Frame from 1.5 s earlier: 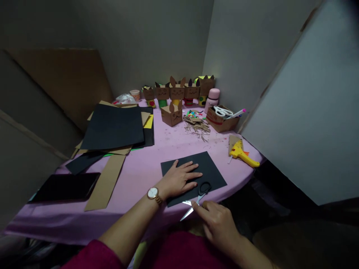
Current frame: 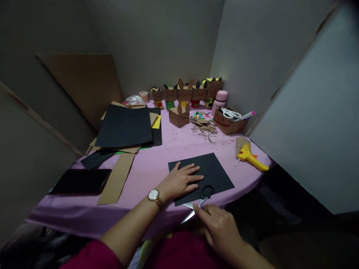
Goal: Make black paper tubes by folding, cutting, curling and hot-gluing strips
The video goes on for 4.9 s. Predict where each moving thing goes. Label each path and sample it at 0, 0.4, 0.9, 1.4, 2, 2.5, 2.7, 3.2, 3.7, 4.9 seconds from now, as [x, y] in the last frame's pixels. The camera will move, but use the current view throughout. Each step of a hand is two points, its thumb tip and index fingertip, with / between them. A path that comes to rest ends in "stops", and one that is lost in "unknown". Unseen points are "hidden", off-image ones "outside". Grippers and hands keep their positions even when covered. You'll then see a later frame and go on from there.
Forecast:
black-handled scissors: [200, 203] [197, 202] [196, 203] [193, 203] [193, 203] [193, 204] [193, 211] [202, 160] [188, 133] [184, 137]
left hand: [198, 187]/[204, 178] [197, 184]/[204, 178] [196, 183]/[204, 178] [197, 183]/[204, 178] [196, 183]/[204, 178] [196, 183]/[204, 178] [196, 183]/[204, 178] [195, 183]/[203, 178] [192, 182]/[202, 176] [188, 180]/[201, 173]
right hand: [208, 220]/[191, 205] [205, 220]/[189, 206] [204, 221]/[188, 206] [205, 220]/[188, 207] [203, 221]/[187, 208] [202, 222]/[186, 209] [202, 227]/[187, 216] [209, 166]/[203, 157] [184, 135]/[186, 132] [186, 140]/[187, 136]

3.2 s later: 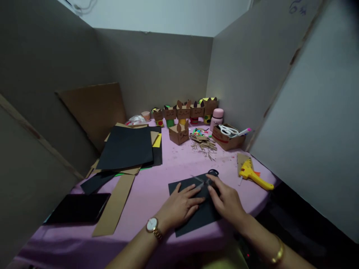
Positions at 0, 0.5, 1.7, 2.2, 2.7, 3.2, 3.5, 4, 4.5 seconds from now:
black-handled scissors: [204, 182] [189, 151] [186, 155] [199, 150] [203, 153] stops
black paper sheet: [197, 203] [197, 203] [197, 203] [197, 203] [197, 198] [162, 161] [139, 154] [145, 163] [145, 163]
black paper sheet: hidden hidden hidden hidden [217, 192] [199, 201] [198, 202] [204, 201] [196, 210]
left hand: [198, 208]/[207, 201] [195, 206]/[205, 198] [191, 204]/[204, 196] [193, 202]/[204, 195] [188, 192]/[183, 173] [148, 168]/[149, 166] [126, 157]/[115, 154] [186, 193]/[180, 180] [173, 190]/[171, 190]
right hand: [212, 188]/[205, 178] [186, 154]/[187, 150] [188, 158]/[188, 154] [199, 153]/[200, 149] [224, 190]/[223, 180] [223, 194]/[221, 185] [222, 194]/[220, 186] [204, 233]/[201, 211] [212, 238]/[201, 228]

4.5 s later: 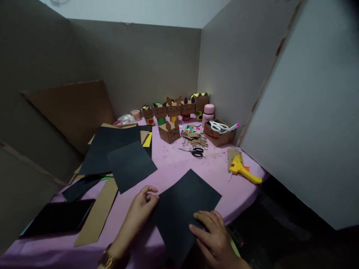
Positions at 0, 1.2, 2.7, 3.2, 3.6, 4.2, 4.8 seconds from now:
black paper sheet: [184, 211] [193, 228] [178, 226] [172, 210] [172, 207] [177, 202] [176, 204]
left hand: [160, 193]/[158, 192] [168, 213]/[172, 204] [148, 243]/[150, 246] [150, 226]/[150, 221] [147, 218]/[143, 197] [174, 213]/[174, 196] [172, 213]/[172, 196]
right hand: [200, 238]/[189, 230] [215, 193]/[211, 192] [223, 219]/[208, 218] [203, 203]/[207, 211] [200, 199]/[199, 200] [202, 197]/[201, 185] [201, 197]/[197, 188]

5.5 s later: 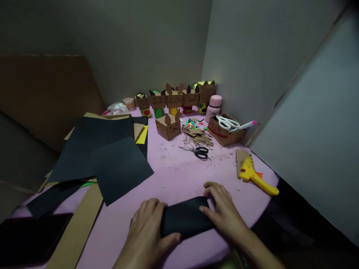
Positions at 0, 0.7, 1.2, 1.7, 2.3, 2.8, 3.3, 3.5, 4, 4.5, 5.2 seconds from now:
black paper sheet: [177, 220] [178, 232] [182, 232] [188, 240] [189, 240] [183, 236] [185, 235] [184, 235] [187, 237] [189, 241] [189, 242]
left hand: [174, 234]/[169, 208] [173, 244]/[172, 220] [148, 229]/[137, 209] [145, 237]/[152, 235] [143, 237]/[151, 233] [146, 230]/[147, 225] [148, 230]/[148, 227] [146, 228]/[148, 223] [147, 231]/[150, 225] [145, 237]/[150, 233] [146, 239]/[143, 226]
right hand: [204, 207]/[205, 199] [214, 214]/[208, 213] [222, 221]/[224, 227] [225, 226]/[226, 228] [223, 224]/[223, 227] [225, 215]/[229, 222] [227, 213]/[230, 220] [227, 212]/[231, 222] [228, 215]/[230, 224] [225, 218]/[227, 227] [225, 216]/[229, 223]

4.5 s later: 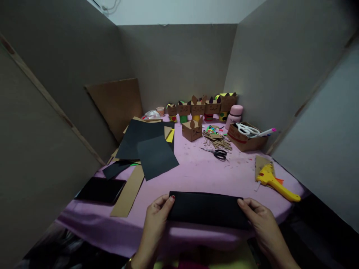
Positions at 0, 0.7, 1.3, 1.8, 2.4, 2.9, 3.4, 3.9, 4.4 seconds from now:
left hand: [176, 197]/[178, 198] [176, 197]/[173, 192] [179, 196]/[174, 191] [181, 196]/[176, 192] [178, 196]/[175, 194] [173, 194]/[172, 193] [175, 197]/[174, 194] [174, 191]/[176, 190] [171, 199]/[178, 192]
right hand: [238, 200]/[240, 210] [238, 198]/[241, 207] [239, 197]/[238, 195] [240, 197]/[240, 198] [239, 198]/[237, 194] [236, 196]/[232, 192] [238, 198]/[237, 198] [230, 191]/[229, 192] [231, 193]/[225, 195]

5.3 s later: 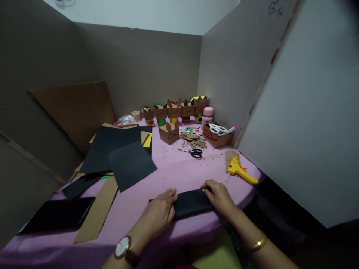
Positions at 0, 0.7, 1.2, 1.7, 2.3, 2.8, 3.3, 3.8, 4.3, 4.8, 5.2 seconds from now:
black paper sheet: [183, 205] [184, 199] [182, 204] [178, 207] [181, 208] [181, 205] [180, 206] [179, 202] [179, 207] [180, 206] [177, 210]
left hand: [171, 207]/[179, 197] [175, 213]/[178, 194] [178, 213]/[177, 192] [150, 215]/[152, 197] [170, 239]/[171, 218] [158, 241]/[159, 222] [160, 240]/[158, 220] [175, 215]/[171, 196] [157, 217]/[146, 198] [163, 225]/[159, 200] [159, 221]/[165, 211]
right hand: [206, 190]/[201, 191] [162, 236]/[161, 202] [180, 230]/[188, 194] [195, 224]/[200, 193] [196, 224]/[201, 195] outside/[166, 223] [209, 229]/[210, 203] [178, 216]/[181, 191] [202, 205]/[205, 186] [199, 217]/[203, 190] [191, 211]/[181, 202]

